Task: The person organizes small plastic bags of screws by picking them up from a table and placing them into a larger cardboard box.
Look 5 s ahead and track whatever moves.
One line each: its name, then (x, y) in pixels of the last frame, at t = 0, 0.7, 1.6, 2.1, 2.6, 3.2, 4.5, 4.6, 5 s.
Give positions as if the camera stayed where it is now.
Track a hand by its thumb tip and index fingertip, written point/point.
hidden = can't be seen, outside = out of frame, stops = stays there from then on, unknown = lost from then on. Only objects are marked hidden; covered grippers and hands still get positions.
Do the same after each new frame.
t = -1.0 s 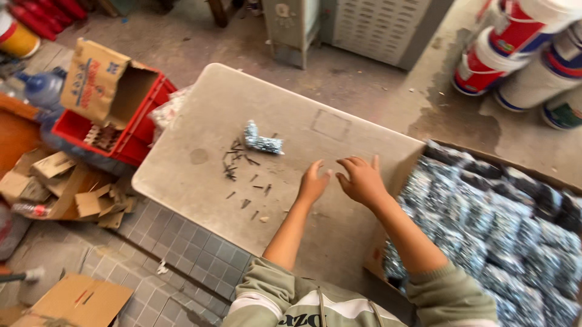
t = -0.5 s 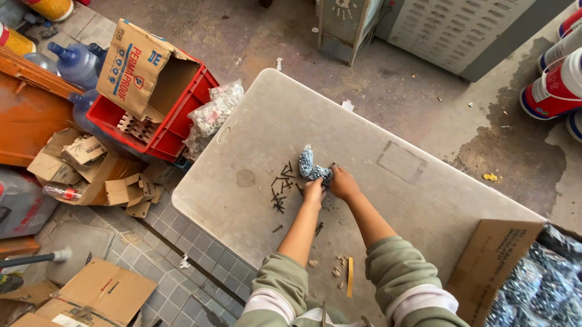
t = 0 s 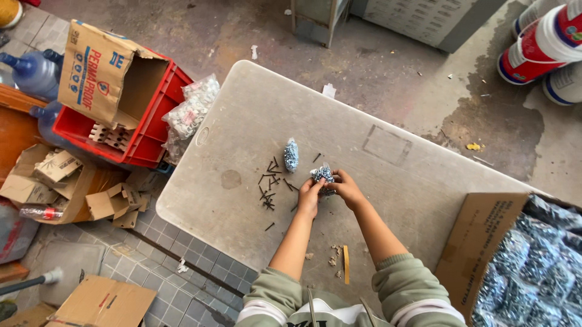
small plastic bag of screws: (322, 175) (533, 280) outside outside hidden hidden hidden hidden hidden
small plastic bag of screws: (291, 154) (291, 154) (291, 154) (291, 154) (291, 154) (294, 155) (427, 197) (462, 216) outside
left hand: (327, 174)/(326, 173) (527, 287)/(508, 256) outside outside outside (300, 187)/(296, 174) (448, 233)/(430, 203) (480, 253)/(464, 221) outside
right hand: (319, 186)/(324, 174) (531, 284)/(537, 267) outside outside outside (317, 187)/(324, 170) (453, 222)/(452, 201) (493, 250)/(503, 229) outside

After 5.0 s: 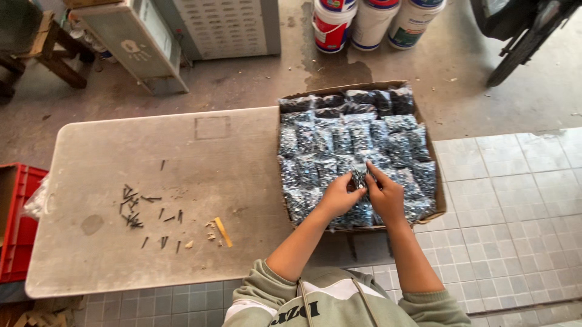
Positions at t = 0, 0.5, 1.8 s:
small plastic bag of screws: (358, 176) (375, 193) (375, 202)
left hand: (368, 195)/(363, 184) (373, 211)/(377, 189) (253, 264)/(250, 236)
right hand: (368, 181)/(368, 168) (376, 207)/(375, 191) (264, 256)/(263, 232)

